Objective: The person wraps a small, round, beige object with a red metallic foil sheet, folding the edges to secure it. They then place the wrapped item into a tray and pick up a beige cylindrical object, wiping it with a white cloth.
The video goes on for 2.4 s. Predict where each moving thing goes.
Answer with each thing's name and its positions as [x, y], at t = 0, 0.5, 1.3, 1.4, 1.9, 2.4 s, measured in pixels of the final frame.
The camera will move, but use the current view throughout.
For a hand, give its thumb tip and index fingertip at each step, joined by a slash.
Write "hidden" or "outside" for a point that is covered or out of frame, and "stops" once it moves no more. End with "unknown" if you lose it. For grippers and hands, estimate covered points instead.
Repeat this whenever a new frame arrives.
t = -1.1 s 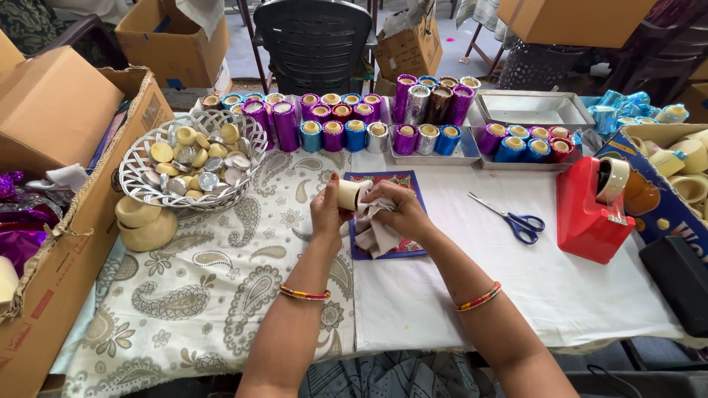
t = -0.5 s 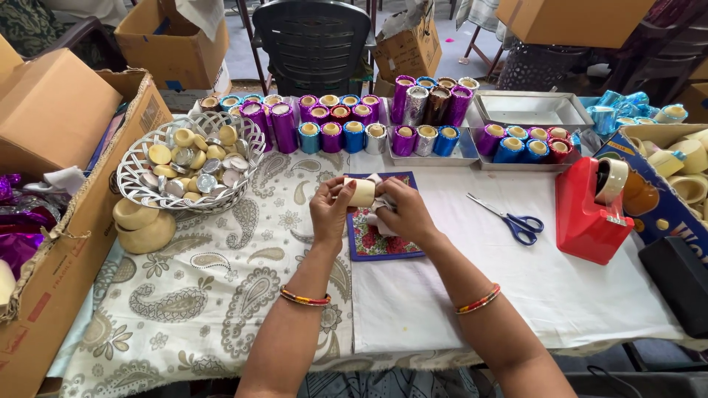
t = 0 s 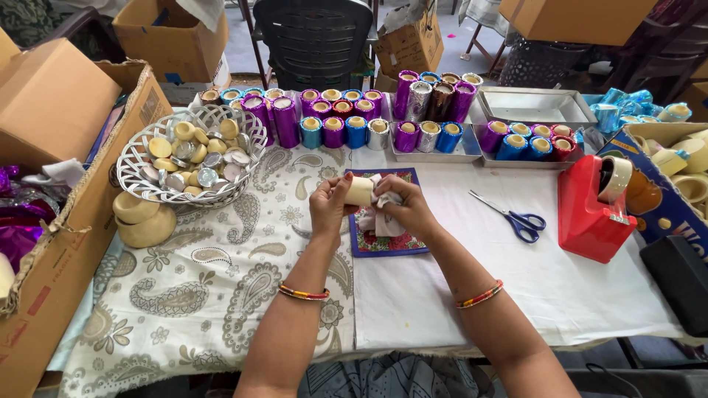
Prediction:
left hand: [347, 175]/[349, 177] [351, 181]/[351, 176] [347, 175]/[349, 187] [353, 178]/[346, 182] [379, 194]/[364, 174] [359, 181]/[355, 174]
right hand: [380, 200]/[379, 190] [383, 197]/[380, 188] [375, 204]/[368, 192] [377, 200]/[373, 189] [391, 184]/[385, 174] [381, 198]/[373, 181]

